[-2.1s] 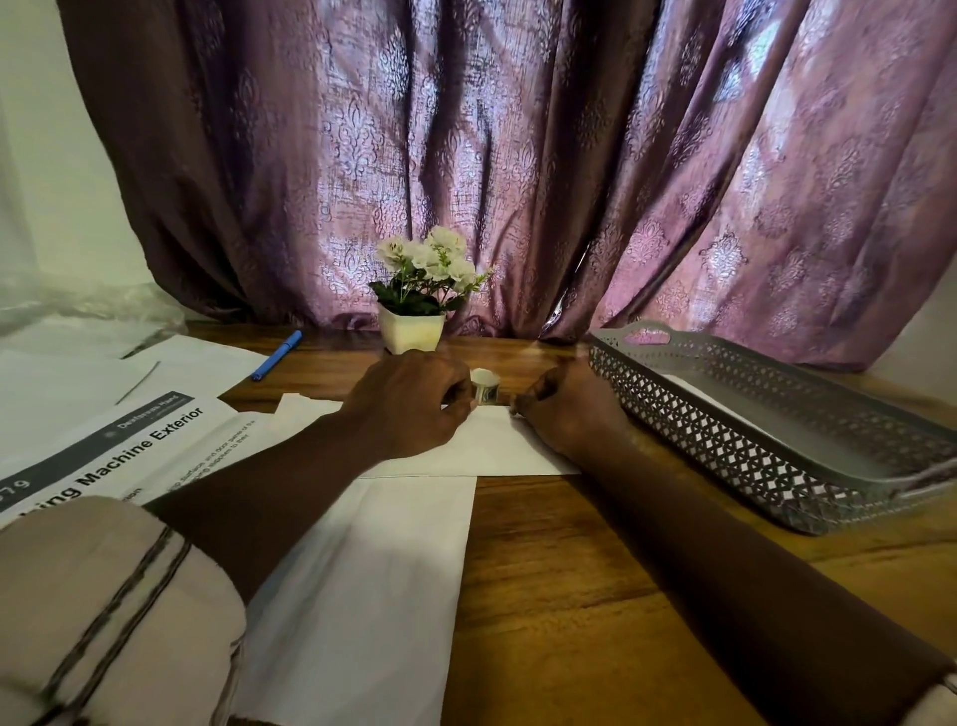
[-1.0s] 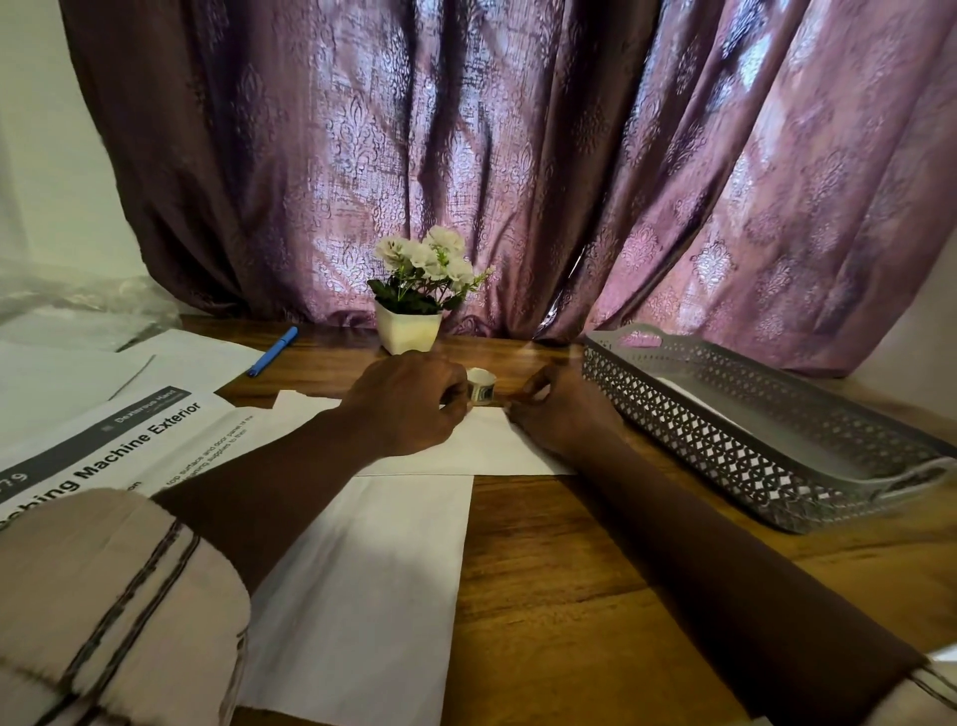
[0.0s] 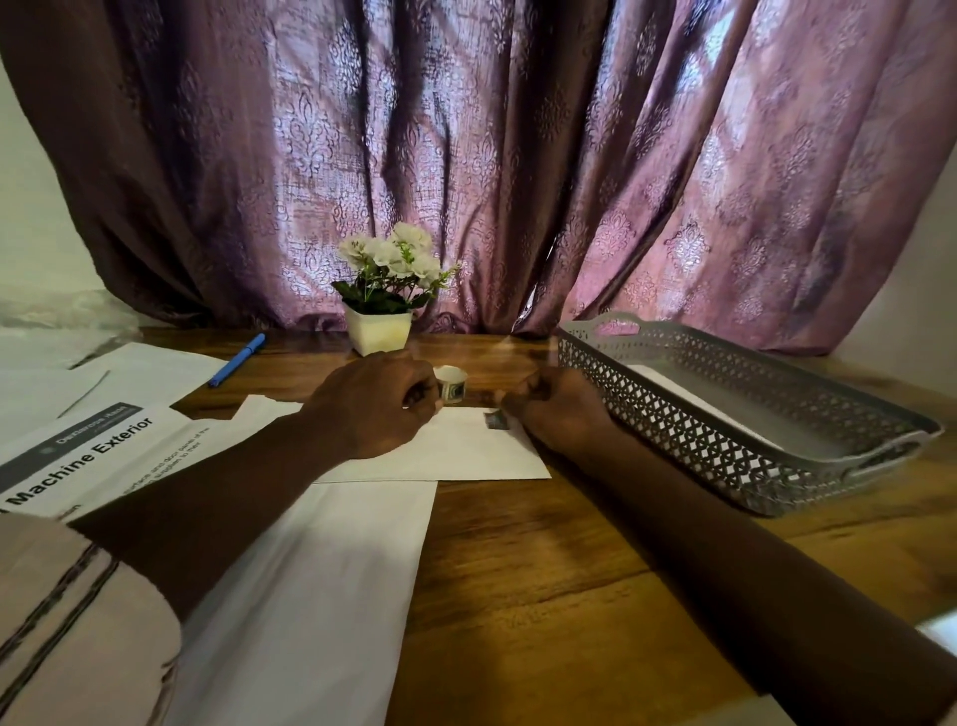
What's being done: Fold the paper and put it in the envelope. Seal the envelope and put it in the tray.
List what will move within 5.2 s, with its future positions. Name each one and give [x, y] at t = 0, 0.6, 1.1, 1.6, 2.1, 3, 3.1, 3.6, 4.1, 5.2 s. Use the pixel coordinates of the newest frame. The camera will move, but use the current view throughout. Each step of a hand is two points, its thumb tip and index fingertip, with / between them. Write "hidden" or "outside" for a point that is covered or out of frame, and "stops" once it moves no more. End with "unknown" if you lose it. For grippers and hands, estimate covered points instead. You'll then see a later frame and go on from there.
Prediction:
white envelope: [419, 449] [419, 449] [419, 449] [413, 447] [416, 435] [745, 408] [725, 414] [698, 400] stops
small postage stamp: [495, 421] [498, 424] [497, 422] [499, 422] [515, 398] hidden hidden hidden hidden hidden
printed sheet of paper: [266, 542] [266, 542] [266, 542] [266, 542] [266, 542] [266, 542] [266, 542] [266, 542] [170, 559] [295, 521]
left hand: [442, 399]/[433, 398] [442, 404]/[433, 399] [462, 400]/[428, 395] [456, 401]/[427, 397] [459, 382]/[434, 369] [541, 471]/[528, 444] [540, 468]/[520, 446] [520, 409]/[505, 398] [114, 494]/[30, 424] [354, 431]/[340, 388]
right hand: [496, 399]/[511, 409] [500, 418]/[514, 406] [521, 410]/[507, 383] [495, 415]/[505, 407] [509, 407]/[508, 394] [828, 376]/[826, 360] [803, 399]/[806, 379] [570, 361]/[566, 356] [271, 481]/[262, 442] [386, 409]/[383, 388]

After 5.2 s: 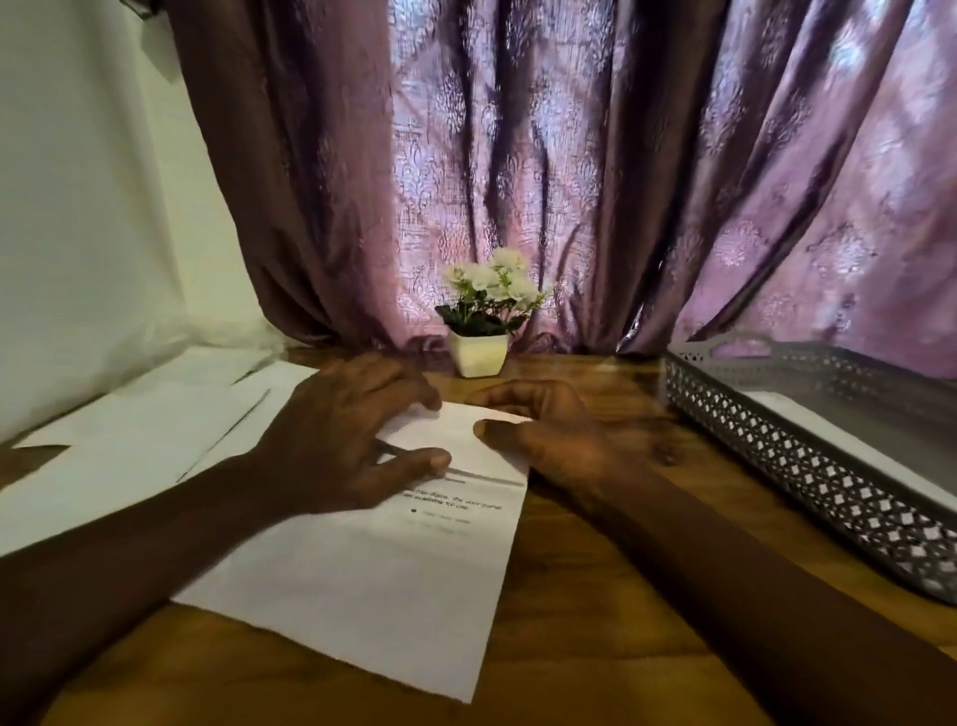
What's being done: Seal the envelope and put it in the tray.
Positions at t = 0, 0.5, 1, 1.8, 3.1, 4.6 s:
printed sheet of paper: [381, 531] [374, 528] [393, 494] [436, 464] [409, 465] [375, 486]
white envelope: [112, 467] [112, 467] [112, 467] [112, 467] [112, 467] [184, 434]
left hand: [442, 450]/[433, 408] [425, 395]/[403, 410] [388, 370]/[368, 380] [399, 453]/[419, 433] [436, 401]/[427, 405] [163, 476]/[131, 465]
right hand: [476, 429]/[473, 409] [466, 407]/[472, 400] [526, 348]/[494, 390] [554, 346]/[492, 383] [462, 399]/[462, 412] [377, 497]/[382, 465]

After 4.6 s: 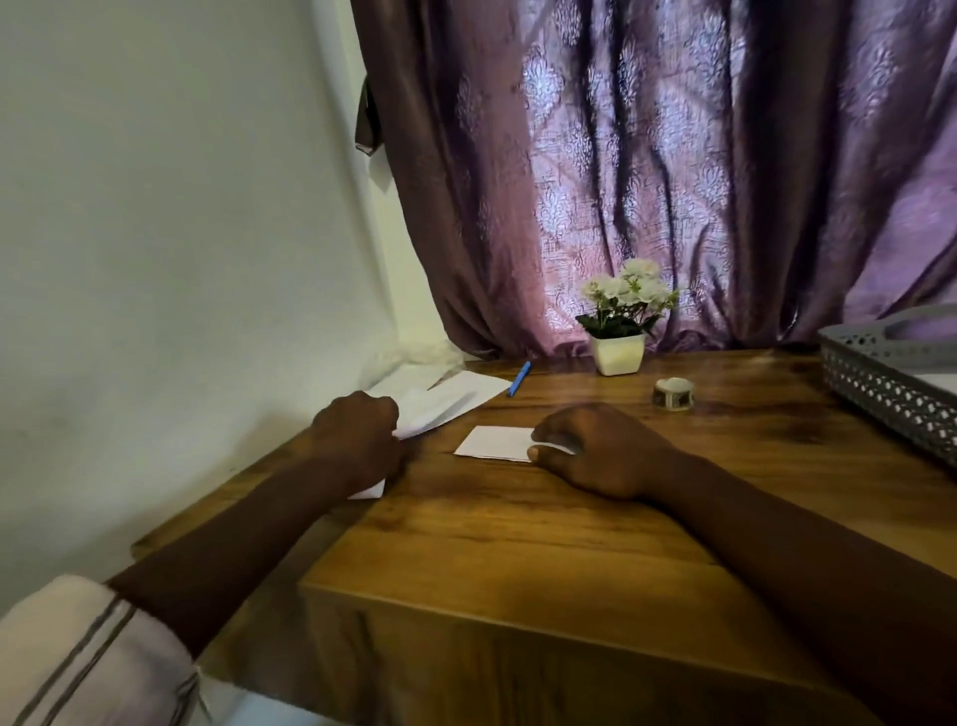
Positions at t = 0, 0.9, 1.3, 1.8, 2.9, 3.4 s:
printed sheet of paper: [526, 445] [510, 426] stops
white envelope: [407, 416] [707, 345] [708, 354] [702, 371] [705, 365] [707, 361]
left hand: [401, 433]/[385, 427] [664, 438]/[675, 377] [636, 399]/[651, 383] [612, 398]/[632, 383] [614, 387]/[611, 377] [622, 390]/[634, 344]
right hand: [528, 452]/[533, 435] [730, 342]/[696, 329] [739, 302]/[677, 342] [710, 359]/[685, 351] [727, 356]/[685, 353] [722, 366]/[670, 366]

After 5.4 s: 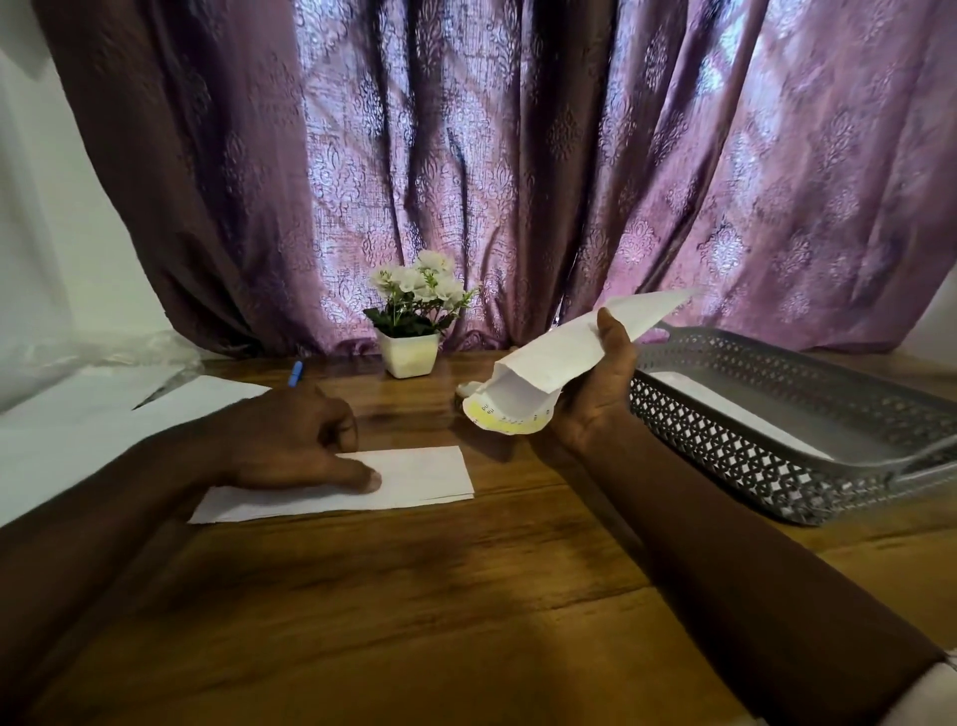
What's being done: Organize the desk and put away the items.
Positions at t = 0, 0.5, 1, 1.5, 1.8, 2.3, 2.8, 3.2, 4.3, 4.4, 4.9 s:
printed sheet of paper: [338, 485] [347, 410] [381, 429] [420, 397] [461, 379] hidden hidden hidden hidden hidden hidden
white envelope: [571, 350] [571, 351] [535, 353] [558, 355] [577, 352] [468, 380] [529, 363] [489, 379] [411, 454] [417, 475] [411, 479]
roll of stamps: [468, 394] hidden hidden hidden hidden hidden hidden hidden [497, 395] [518, 407] [586, 409]
left hand: [391, 471]/[342, 459] [353, 389]/[364, 387] [402, 402]/[405, 397] [383, 397]/[393, 351] [407, 408]/[407, 399] [413, 419]/[399, 396] [434, 430]/[448, 413] [438, 421]/[444, 409] [316, 405]/[327, 406] [320, 422]/[333, 418] [519, 483]/[512, 424]
right hand: [591, 310]/[550, 327] [601, 313]/[550, 332] [532, 326]/[505, 332] [550, 332]/[532, 337] [568, 325]/[543, 338] [444, 374]/[420, 382] [519, 352]/[488, 347] [492, 384]/[454, 373] [509, 409]/[523, 413] [511, 418]/[524, 421] [494, 452]/[511, 420]

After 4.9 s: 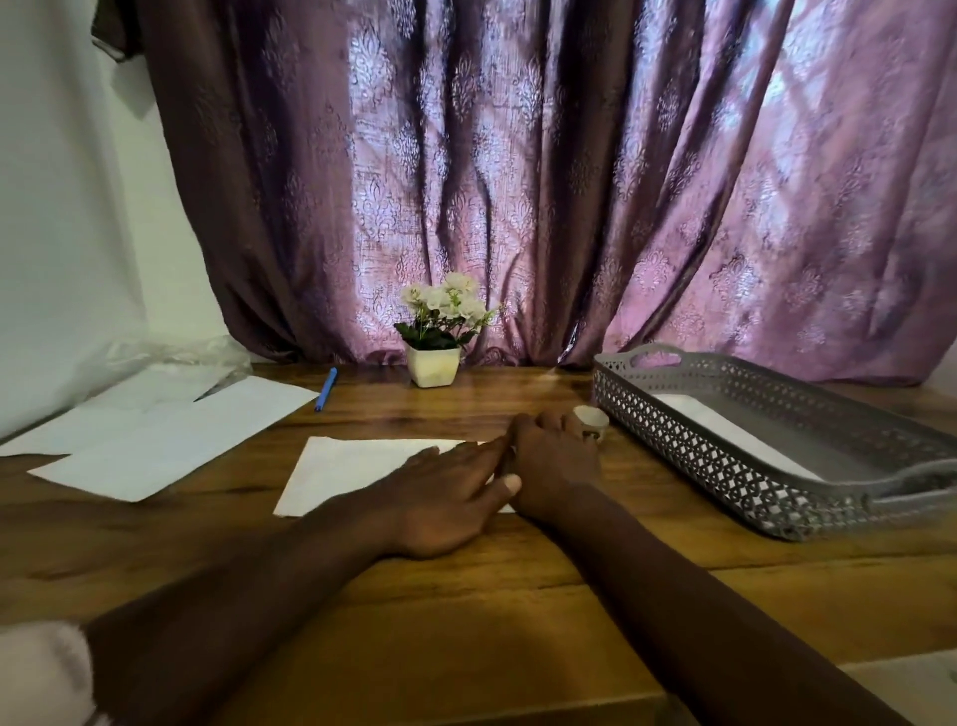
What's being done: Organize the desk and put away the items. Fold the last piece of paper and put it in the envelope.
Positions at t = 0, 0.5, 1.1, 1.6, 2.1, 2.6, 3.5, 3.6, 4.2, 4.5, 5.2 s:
roll of stamps: [589, 424] [602, 421] [499, 372] [424, 384] [436, 383] [436, 399] [437, 397] [439, 394] [428, 410] [429, 411] [432, 418]
left hand: [520, 483]/[519, 432] [412, 487]/[371, 439] [465, 425]/[453, 362] [433, 406]/[432, 364] [434, 402]/[437, 373] [419, 404]/[423, 386] [425, 402]/[432, 393] [427, 406]/[434, 398] [408, 389]/[417, 390] [406, 391]/[418, 394] [411, 392]/[423, 400]
right hand: [502, 458]/[520, 430] [510, 433]/[522, 421] [509, 394]/[507, 388] [442, 399]/[427, 413] [449, 396]/[438, 399] [452, 417]/[439, 406] [447, 419]/[451, 426] [448, 417]/[452, 426] [437, 412]/[437, 414] [440, 416]/[436, 419] [441, 419]/[447, 437]

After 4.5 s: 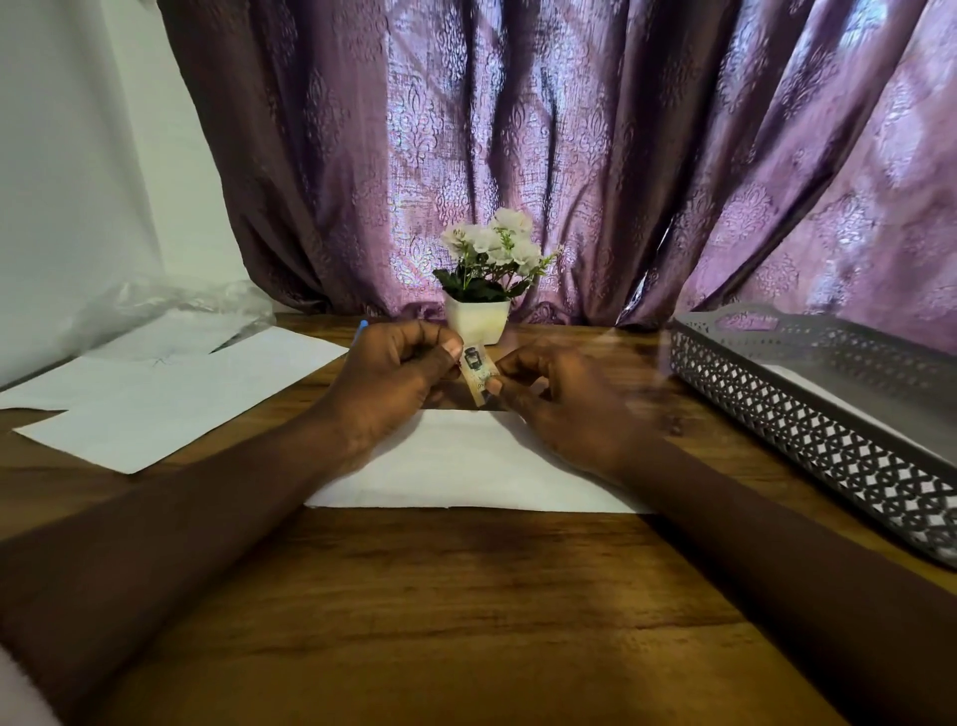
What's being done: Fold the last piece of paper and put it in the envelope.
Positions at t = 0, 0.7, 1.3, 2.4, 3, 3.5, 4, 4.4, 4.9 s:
roll of stamps: [480, 376] [483, 384] [396, 327] hidden [390, 341] stops
small postage stamp: hidden [492, 400] [440, 344] [499, 357] [504, 385] [513, 382] [514, 376] [516, 374] [610, 405]
left hand: [451, 349]/[466, 354] [457, 351]/[472, 361] [385, 329]/[394, 322] [480, 352]/[480, 333] [478, 379]/[486, 352] [502, 387]/[512, 386] [495, 380]/[509, 387] [497, 381]/[508, 396] [530, 432]/[541, 421]
right hand: [490, 381]/[485, 384] [490, 384]/[497, 405] [446, 345]/[454, 354] [513, 372]/[518, 332] [521, 383]/[503, 366] [518, 380]/[519, 359] [529, 382]/[512, 363] [533, 373]/[522, 367] [617, 397]/[619, 397]

